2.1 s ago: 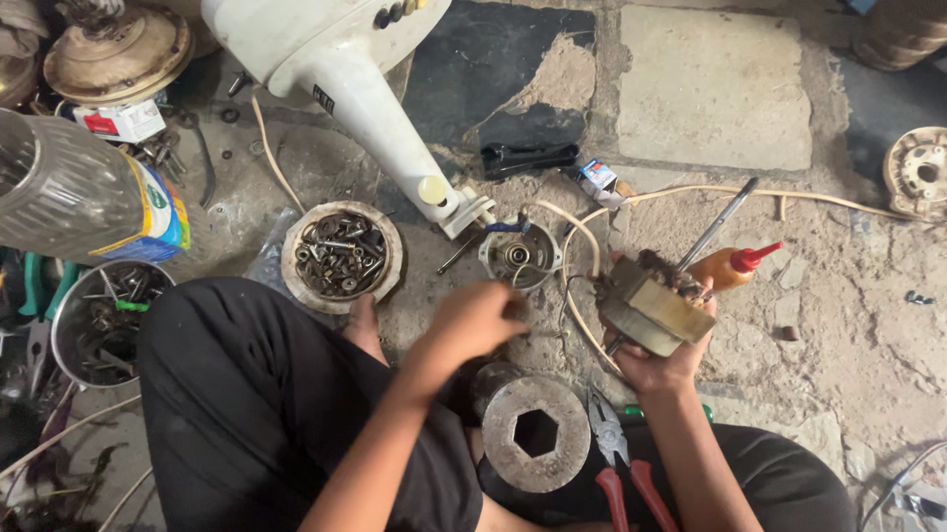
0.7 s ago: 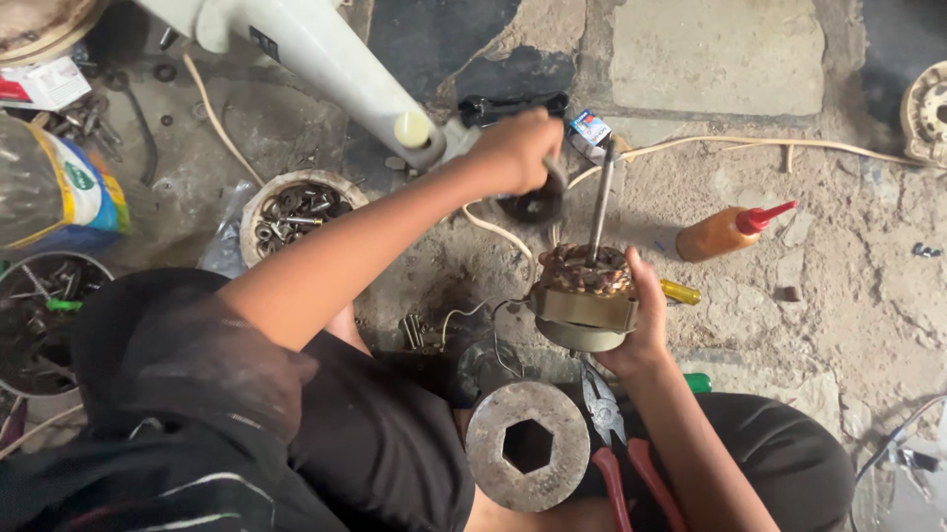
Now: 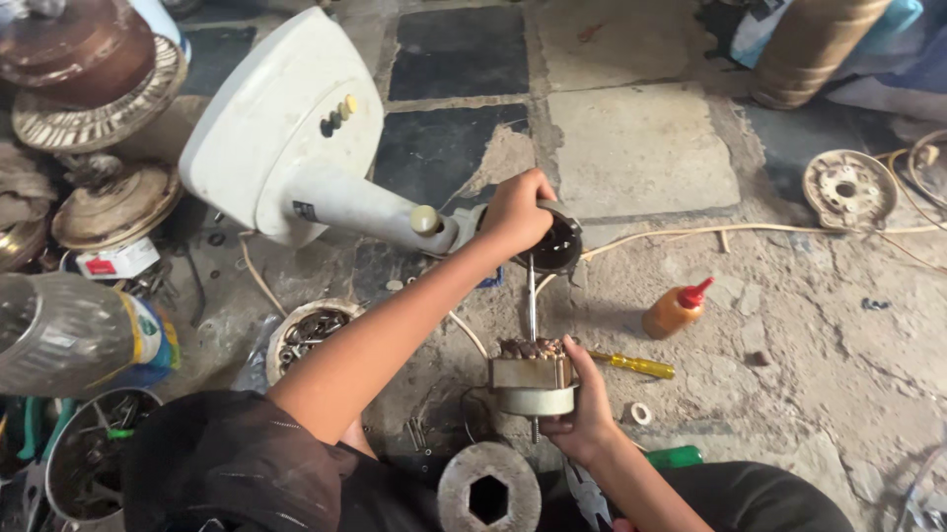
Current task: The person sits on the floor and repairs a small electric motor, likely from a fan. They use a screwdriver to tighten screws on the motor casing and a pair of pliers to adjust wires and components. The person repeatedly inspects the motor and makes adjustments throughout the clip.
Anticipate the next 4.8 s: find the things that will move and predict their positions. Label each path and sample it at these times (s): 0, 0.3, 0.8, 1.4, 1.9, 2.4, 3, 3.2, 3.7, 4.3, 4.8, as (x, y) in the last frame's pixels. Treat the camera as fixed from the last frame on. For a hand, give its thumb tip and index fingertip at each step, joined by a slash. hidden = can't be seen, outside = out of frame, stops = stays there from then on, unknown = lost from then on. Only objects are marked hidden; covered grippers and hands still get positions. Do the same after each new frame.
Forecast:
electric fan motor with shaft: (533, 378) (541, 370) (540, 363) (563, 353) (654, 283) outside (566, 347) (575, 325) (578, 339) (535, 304) (481, 337)
round metal motor end cover: (549, 239) (550, 248) (556, 256) (597, 255) (678, 89) outside (355, 143) (351, 135) (351, 135) (351, 135) (344, 126)
white table fan stand: (311, 170) (310, 175) (310, 183) (336, 181) (345, 191) (347, 219) (372, 414) (399, 389) stops
left hand: (541, 212)/(547, 203) (538, 222)/(544, 211) (548, 232)/(554, 219) (602, 266)/(604, 237) (649, 91)/(659, 42) unknown
right hand: (571, 339)/(539, 363) (578, 334)/(537, 352) (579, 329)/(538, 349) (610, 331)/(573, 346) (745, 224)/(673, 254) unknown

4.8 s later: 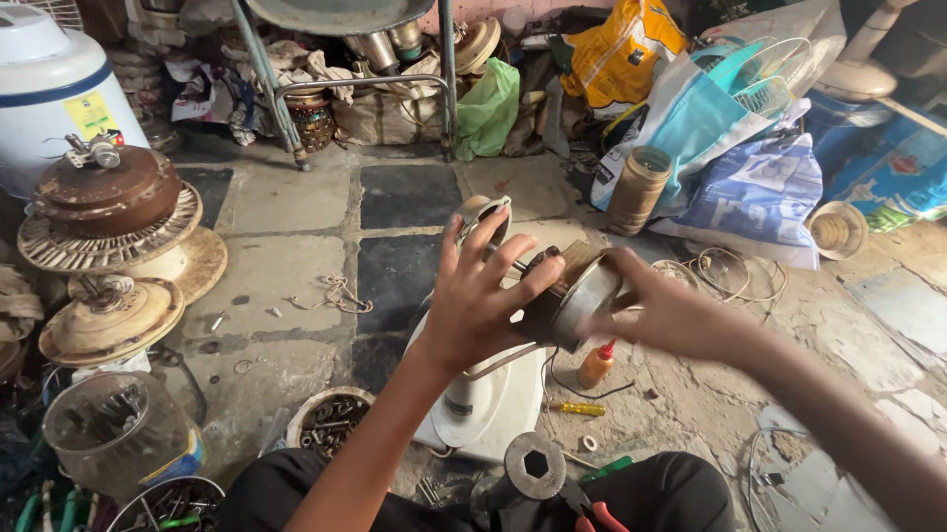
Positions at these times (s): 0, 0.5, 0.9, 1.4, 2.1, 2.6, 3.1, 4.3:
electric fan motor with shaft: (574, 296) (580, 297) (573, 284) (543, 259) (532, 259) (531, 258) (516, 254) (533, 270)
round metal motor end cover: (485, 229) (489, 233) (493, 228) (501, 242) (503, 249) (504, 250) (484, 242) (498, 252)
left hand: (563, 330)/(558, 265) (501, 280)/(495, 205) (478, 191)/(500, 201) (492, 197)/(506, 204) (512, 211)/(532, 206) (515, 211)/(524, 214) (513, 217)/(522, 208) (514, 204)/(527, 218)
right hand: (577, 310)/(594, 266) (564, 307)/(600, 255) (556, 293)/(594, 239) (521, 285)/(558, 224) (515, 272)/(540, 222) (506, 284)/(538, 224) (509, 244)/(531, 210) (521, 269)/(552, 249)

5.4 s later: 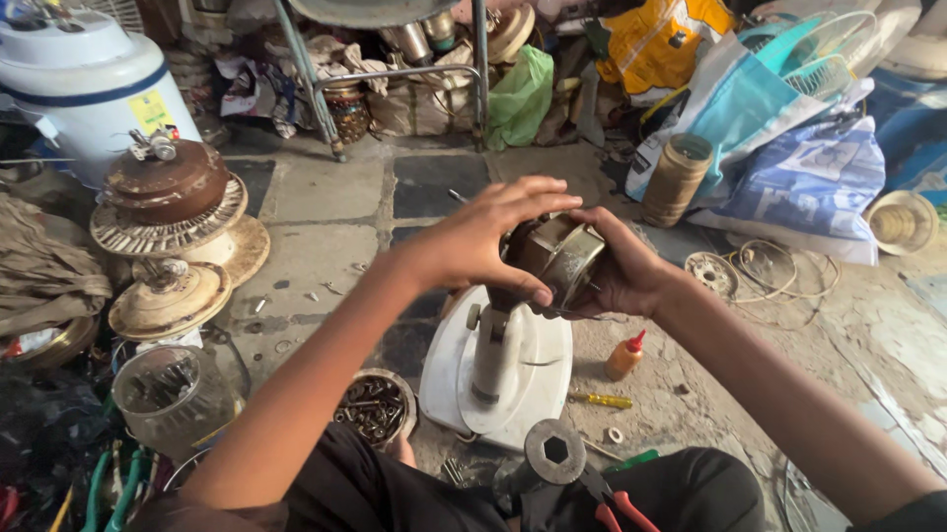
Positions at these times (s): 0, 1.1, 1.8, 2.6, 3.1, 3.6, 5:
electric fan motor with shaft: (559, 260) (555, 261) (552, 260) (558, 261) (552, 243) (551, 234) (556, 237)
round metal motor end cover: (518, 245) (514, 230) (514, 230) (514, 230) (519, 232) stops
left hand: (544, 314)/(576, 197) (523, 305)/(513, 287) (529, 322)/(524, 292) (465, 247)/(455, 207) (519, 308)/(545, 186) (547, 283)/(540, 190) (560, 267)/(528, 182)
right hand: (579, 212)/(534, 249) (573, 213)/(568, 227) (525, 320)/(570, 219) (544, 271)/(582, 206) (533, 257)/(565, 195) (532, 251)/(556, 170) (584, 264)/(592, 232)

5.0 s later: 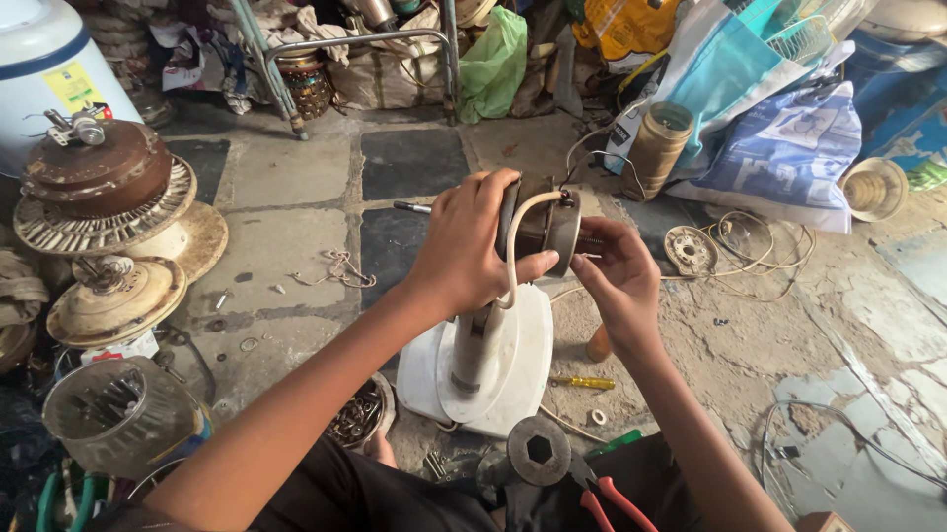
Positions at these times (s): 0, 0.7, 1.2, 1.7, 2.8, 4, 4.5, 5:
round metal motor end cover: (507, 222) (508, 218) (507, 218) (511, 217) (501, 212) (489, 232) (489, 232) (508, 222)
left hand: (552, 265)/(513, 171) (552, 265)/(513, 171) (551, 262)/(509, 167) (555, 269)/(512, 169) (513, 250)/(520, 168) (584, 273)/(563, 261) (617, 333)/(594, 280) (514, 265)/(493, 163)
right hand: (577, 259)/(585, 223) (579, 245)/(583, 230) (592, 238)/(587, 226) (565, 262)/(560, 178) (548, 264)/(553, 169) (542, 261)/(545, 175) (545, 270)/(539, 171) (537, 257)/(546, 173)

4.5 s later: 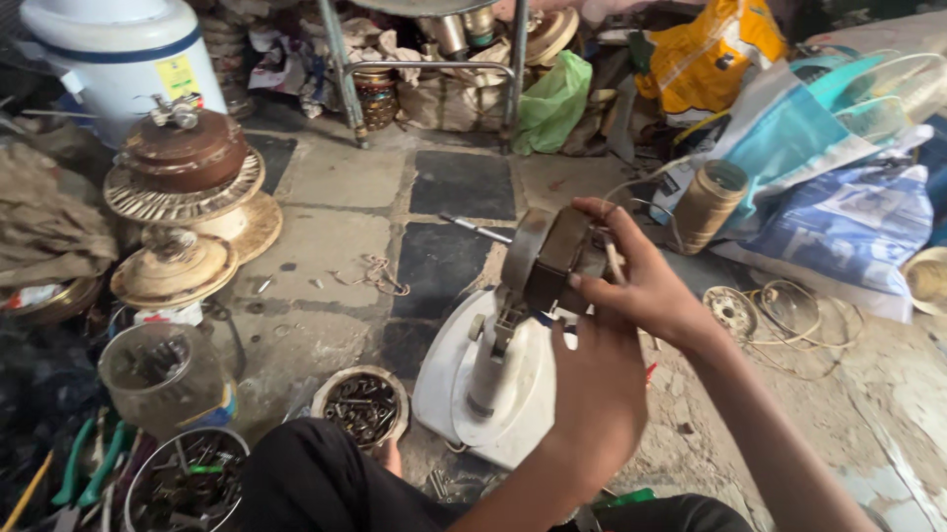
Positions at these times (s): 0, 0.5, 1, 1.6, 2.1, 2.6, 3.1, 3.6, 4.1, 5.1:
electric fan motor with shaft: (571, 262) (589, 251) (581, 242) (586, 237) (584, 241) (575, 241) (572, 241) (567, 245) (561, 255) (522, 248)
round metal motor end cover: (525, 254) (544, 245) (546, 247) (549, 244) (548, 248) (544, 243) (541, 241) (542, 241) (526, 245) (495, 236)
left hand: (635, 367)/(619, 312) (543, 284)/(537, 187) (536, 290)/(556, 197) (544, 284)/(554, 195) (541, 288)/(553, 200) (527, 284)/(560, 197) (530, 285)/(556, 200) (579, 294)/(557, 204) (553, 283)/(557, 201) (519, 231)/(486, 207)
right hand: (572, 294)/(580, 201) (566, 282)/(585, 204) (564, 283)/(578, 198) (571, 282)/(578, 196) (567, 284)/(574, 195) (551, 278)/(572, 200) (549, 275)/(572, 191) (633, 204)/(587, 178) (617, 200)/(564, 204) (575, 206)/(535, 208)

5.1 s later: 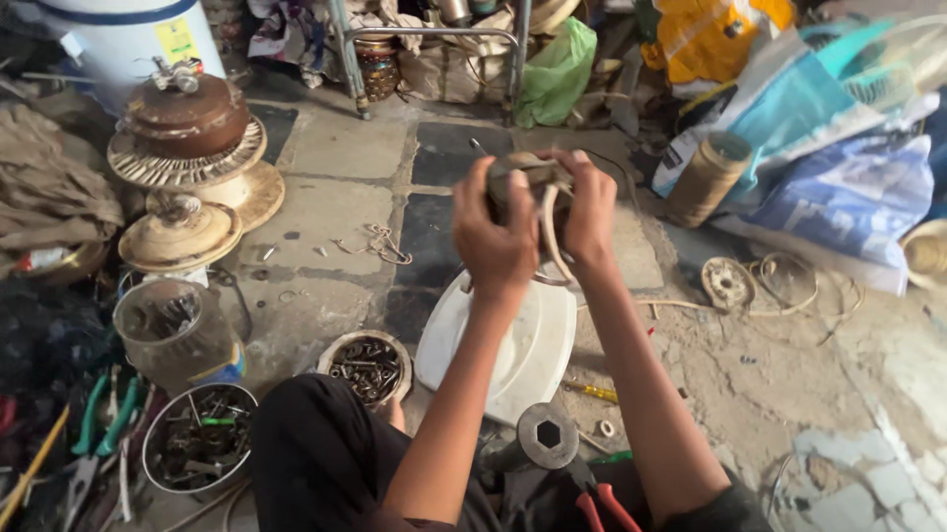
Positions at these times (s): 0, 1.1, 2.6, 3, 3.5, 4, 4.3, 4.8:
electric fan motor with shaft: (528, 197) (581, 199) (563, 224) (583, 210) (571, 211) (570, 205) (575, 204) (581, 203)
round metal motor end cover: (502, 185) (552, 194) (535, 207) (549, 194) (538, 195) (535, 193) (539, 191) (543, 196)
red-handled pliers: (596, 499) (596, 499) (596, 499) (596, 499) (645, 448) hidden hidden hidden
left hand: (525, 176)/(494, 153) (590, 263)/(530, 235) (590, 273)/(511, 197) (611, 256)/(524, 196) (596, 261)/(515, 197) (596, 248)/(514, 198) stops
right hand: (582, 157)/(543, 160) (609, 144)/(560, 155) (684, 276)/(659, 278) (634, 439)/(657, 428) (640, 473)/(644, 433) (636, 424)/(658, 387) (600, 269)/(650, 187) (562, 238)/(600, 168)

